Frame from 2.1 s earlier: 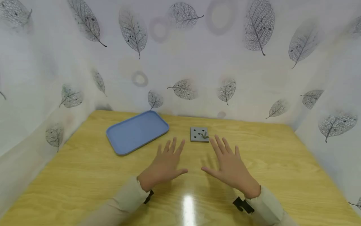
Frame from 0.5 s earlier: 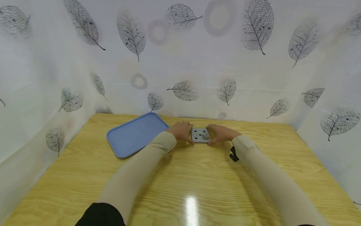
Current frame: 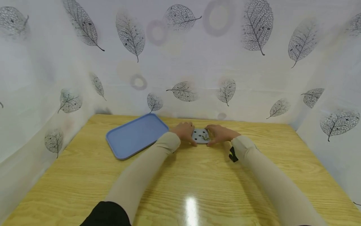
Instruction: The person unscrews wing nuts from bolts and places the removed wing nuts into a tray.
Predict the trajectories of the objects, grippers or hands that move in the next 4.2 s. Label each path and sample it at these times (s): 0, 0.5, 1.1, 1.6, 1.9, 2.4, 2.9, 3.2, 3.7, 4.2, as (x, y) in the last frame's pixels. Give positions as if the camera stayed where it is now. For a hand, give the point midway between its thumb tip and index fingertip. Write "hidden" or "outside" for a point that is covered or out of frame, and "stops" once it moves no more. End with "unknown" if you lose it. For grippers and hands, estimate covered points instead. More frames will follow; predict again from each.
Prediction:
gray metal plate with holes and a bolt: (201, 136) (201, 136) (202, 138) (203, 144) (206, 149) (209, 152) (213, 149) stops
metal wing nut: (205, 137) (205, 138) (207, 139) (210, 147) (213, 153) (218, 156) (220, 152) (222, 149) (216, 150) (210, 150)
left hand: (195, 138) (195, 140) (195, 141) (199, 145) (200, 151) (203, 155) (206, 153) (208, 152) (211, 154) (214, 155)
right hand: (205, 137) (205, 137) (207, 138) (211, 144) (214, 150) (218, 153) (218, 147) (219, 144) (217, 142) (213, 142)

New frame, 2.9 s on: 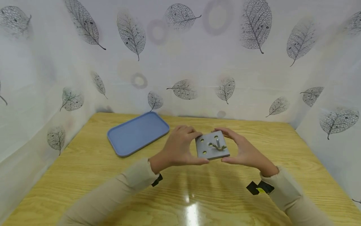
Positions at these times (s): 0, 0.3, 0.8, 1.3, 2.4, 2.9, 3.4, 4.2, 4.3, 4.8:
gray metal plate with holes and a bolt: (212, 146) (213, 143) (214, 143) (213, 143) (211, 153) (211, 154) (212, 153) (214, 148) (212, 147) (210, 147)
metal wing nut: (219, 148) (220, 145) (215, 146) (209, 146) (208, 158) (208, 159) (209, 158) (210, 151) (209, 151) (206, 151)
left hand: (206, 149) (208, 148) (210, 151) (213, 151) (210, 161) (209, 161) (207, 156) (208, 152) stops
right hand: (217, 144) (218, 140) (216, 138) (212, 138) (211, 152) (211, 154) (212, 153) (213, 146) (212, 146) (208, 145)

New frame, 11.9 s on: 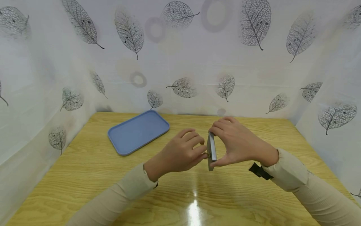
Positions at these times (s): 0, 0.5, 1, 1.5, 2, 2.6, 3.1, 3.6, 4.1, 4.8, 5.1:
left hand: (205, 153) (205, 153) (206, 157) (205, 149) (207, 154) (208, 159) (208, 158) (207, 157) (207, 157) (209, 155) (210, 160)

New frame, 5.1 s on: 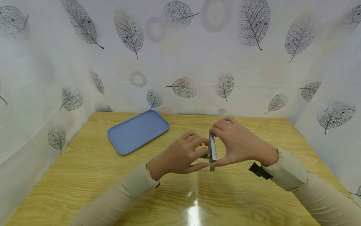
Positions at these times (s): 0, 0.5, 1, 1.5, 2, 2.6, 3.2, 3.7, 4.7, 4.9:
left hand: (209, 159) (208, 156) (207, 151) (209, 158) (209, 157) (207, 149) (209, 161) (209, 152) (209, 157) (209, 155)

